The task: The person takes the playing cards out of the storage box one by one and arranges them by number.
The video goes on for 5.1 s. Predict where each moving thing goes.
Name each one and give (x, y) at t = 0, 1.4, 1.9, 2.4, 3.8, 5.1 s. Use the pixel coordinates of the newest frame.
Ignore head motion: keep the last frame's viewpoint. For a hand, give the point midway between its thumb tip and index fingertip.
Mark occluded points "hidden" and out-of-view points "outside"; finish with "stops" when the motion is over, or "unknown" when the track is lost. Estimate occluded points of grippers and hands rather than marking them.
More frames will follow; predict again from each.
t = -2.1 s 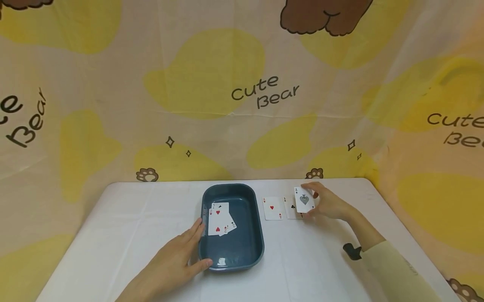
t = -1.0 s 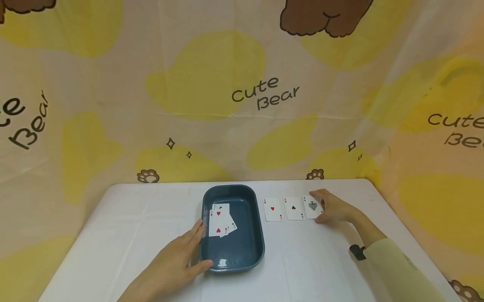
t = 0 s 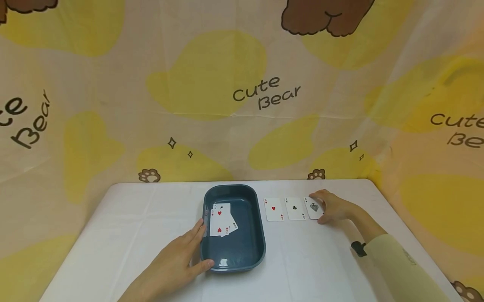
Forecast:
right hand: (311, 211) (287, 193) (271, 195) (249, 202) (215, 217) (215, 220)

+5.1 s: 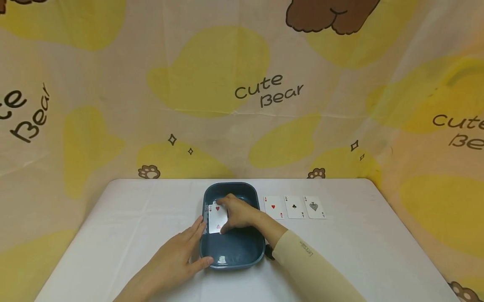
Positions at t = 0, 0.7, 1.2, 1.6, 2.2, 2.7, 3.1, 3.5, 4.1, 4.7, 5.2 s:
two of hearts playing card: (218, 218) (218, 219) (221, 215) (223, 213) (237, 206) (253, 208) (261, 211) (271, 215) (280, 225) (279, 234) (279, 236)
right hand: (215, 218) (214, 221) (216, 217) (218, 215) (233, 208) (249, 210) (257, 214) (268, 218) (276, 226) (275, 237) (275, 239)

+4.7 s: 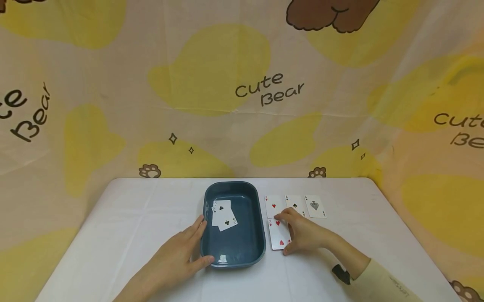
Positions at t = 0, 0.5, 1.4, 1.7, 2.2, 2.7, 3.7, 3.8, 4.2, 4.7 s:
right hand: (275, 236) (276, 238) (276, 237) (276, 237) (274, 214) (263, 209) (235, 211) (233, 211) (223, 214) (218, 214)

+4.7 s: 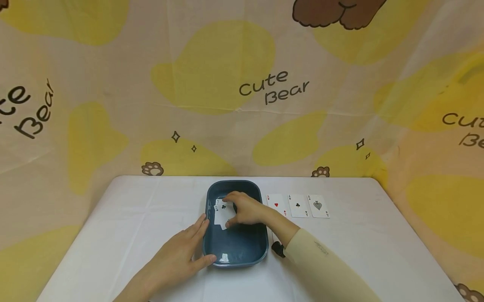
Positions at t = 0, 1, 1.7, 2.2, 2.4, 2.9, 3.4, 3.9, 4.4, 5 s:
two of clubs playing card: (226, 214) (226, 214) (225, 213) (225, 213) (226, 211) (230, 207) (237, 208) (252, 208) (269, 212) (293, 216)
right hand: (221, 213) (221, 216) (221, 215) (220, 215) (221, 213) (224, 209) (232, 208) (247, 208) (264, 213) (288, 218)

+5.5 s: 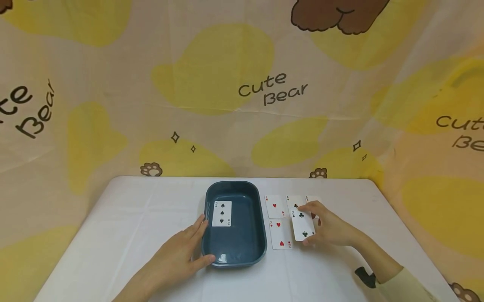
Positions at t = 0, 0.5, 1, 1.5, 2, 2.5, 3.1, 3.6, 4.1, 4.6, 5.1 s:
right hand: (298, 226) (296, 234) (296, 235) (296, 235) (295, 229) (287, 216) (271, 207) (250, 207) (232, 210) (219, 209) (217, 211)

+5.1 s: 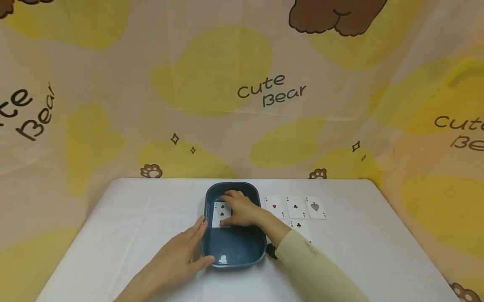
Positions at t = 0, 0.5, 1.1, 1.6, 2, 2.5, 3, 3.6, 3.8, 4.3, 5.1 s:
three of spades playing card: (222, 215) (222, 215) (221, 214) (221, 216) (222, 212) (228, 211) (239, 212) (257, 212) (264, 215) (281, 226) (289, 252)
right hand: (217, 212) (219, 215) (219, 214) (218, 217) (219, 214) (225, 212) (235, 213) (255, 214) (262, 217) (279, 228) (284, 254)

